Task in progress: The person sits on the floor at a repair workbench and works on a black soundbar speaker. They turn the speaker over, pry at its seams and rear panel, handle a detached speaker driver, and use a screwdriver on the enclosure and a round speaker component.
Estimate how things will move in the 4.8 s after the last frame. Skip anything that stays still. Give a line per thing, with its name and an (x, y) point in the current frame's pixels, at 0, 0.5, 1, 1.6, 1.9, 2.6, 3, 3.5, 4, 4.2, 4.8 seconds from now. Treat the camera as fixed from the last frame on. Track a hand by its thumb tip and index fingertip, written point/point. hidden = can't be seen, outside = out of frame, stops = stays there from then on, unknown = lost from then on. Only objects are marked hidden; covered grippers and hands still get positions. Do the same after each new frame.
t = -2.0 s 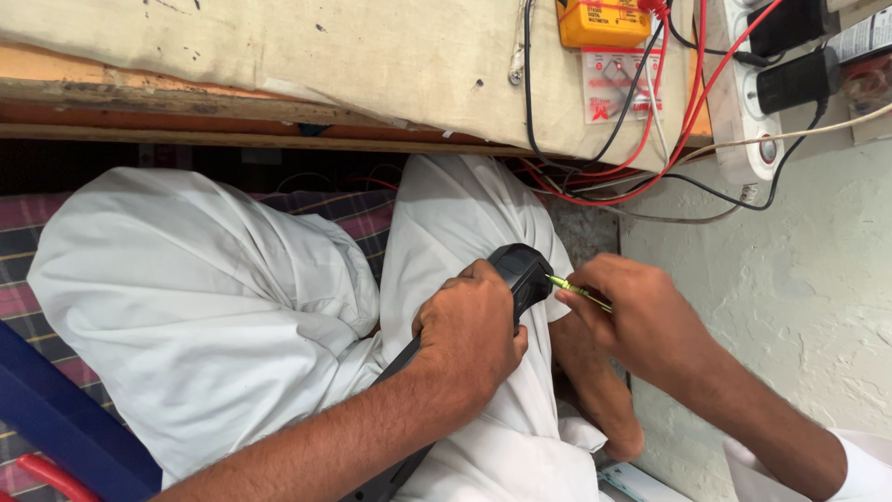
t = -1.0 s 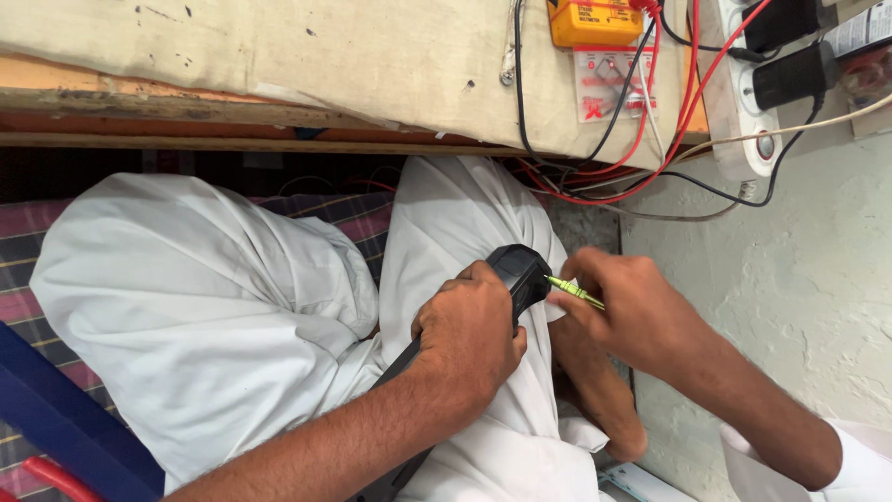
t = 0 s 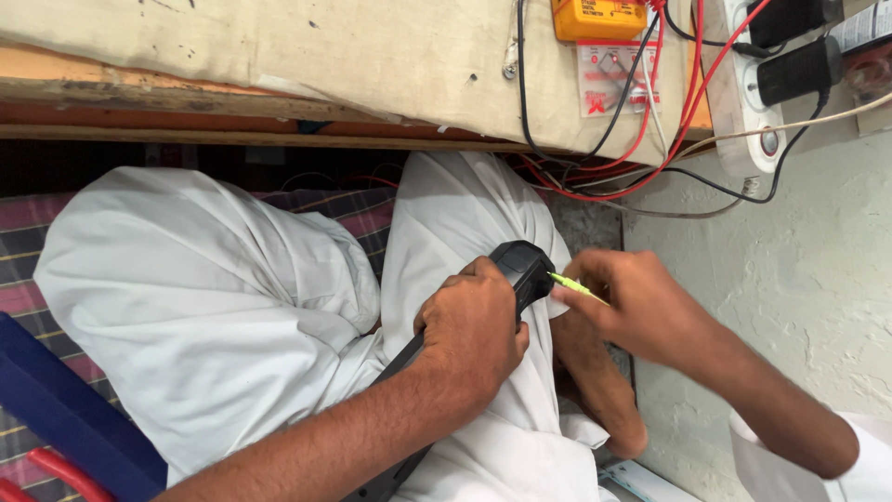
green screwdriver: (580, 289) (576, 282) (575, 283) (583, 286) (580, 286) (569, 280) (579, 284) (567, 275) (580, 285) (569, 276) (562, 275)
right hand: (557, 296)/(576, 291) (576, 301)/(589, 286) (590, 309)/(579, 278) (575, 295)/(581, 279) (572, 297)/(585, 289) (567, 298)/(577, 285) (559, 288)/(572, 282) (557, 287)/(576, 283) (566, 291)/(574, 279) (588, 300)/(572, 269) (553, 275)/(558, 286)

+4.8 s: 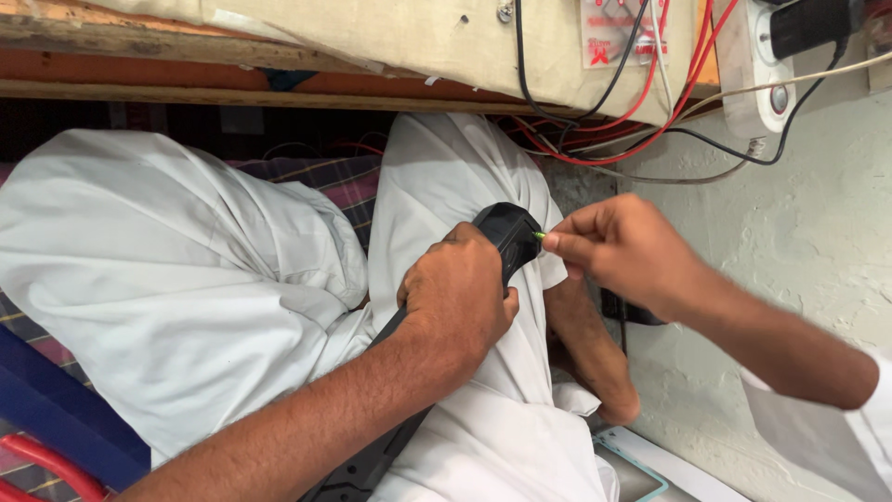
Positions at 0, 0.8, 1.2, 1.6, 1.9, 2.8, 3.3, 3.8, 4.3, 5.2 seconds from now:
black soundbar speaker: (424, 353) (423, 355) (429, 355) (423, 357) (423, 354) (457, 246) (453, 335) (472, 347) (490, 387) hidden
green screwdriver: (556, 243) (560, 242) (573, 247) (560, 241) (595, 251) (580, 257) (570, 261) (560, 265) (585, 317) (525, 366)
left hand: (509, 299)/(449, 261) (507, 298)/(448, 258) (514, 296)/(457, 255) (508, 298)/(452, 261) (519, 292)/(461, 259) (431, 137)/outside (426, 278)/(366, 219) (475, 293)/(385, 210) (443, 462)/(469, 218) unknown
right hand: (547, 243)/(552, 254) (549, 249)/(563, 253) (555, 251)/(566, 248) (551, 246)/(562, 253) (566, 233)/(559, 252) (474, 220)/(462, 202) (600, 275)/(584, 233) (604, 283)/(578, 242) (616, 333)/(615, 289) (548, 342)/(514, 328)

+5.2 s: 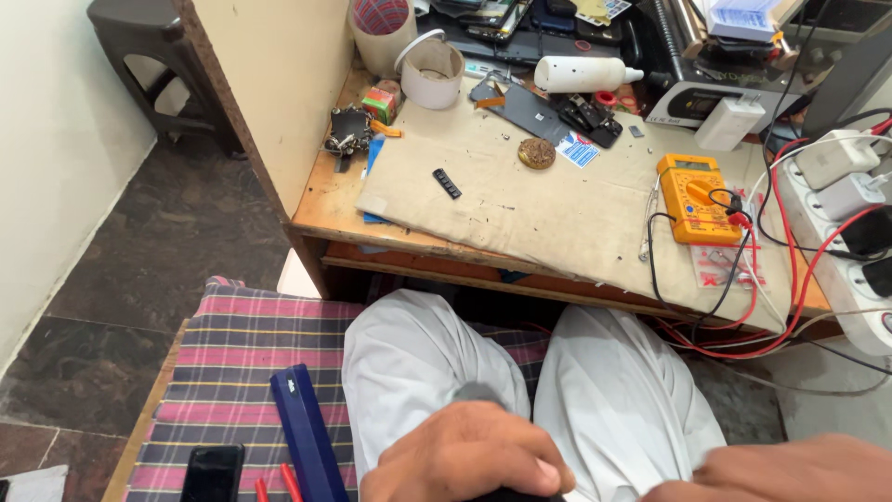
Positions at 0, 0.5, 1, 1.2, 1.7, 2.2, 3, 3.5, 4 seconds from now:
black soundbar speaker: (502, 491) (537, 478) (537, 480) (536, 479) (543, 477) (554, 477) hidden hidden (557, 378)
green screwdriver: (670, 481) (642, 495) (641, 499) (636, 499) (636, 491) (634, 488) hidden hidden (623, 383)
left hand: (553, 466)/(556, 449) (560, 464)/(560, 437) (562, 469)/(560, 439) (565, 467)/(563, 438) (573, 468)/(565, 430) (581, 471)/(575, 428) (598, 404)/(594, 363) unknown
right hand: outside/(666, 498) outside/(647, 461) outside/(654, 466) outside/(652, 466) outside/(634, 465) outside/(646, 473) unknown

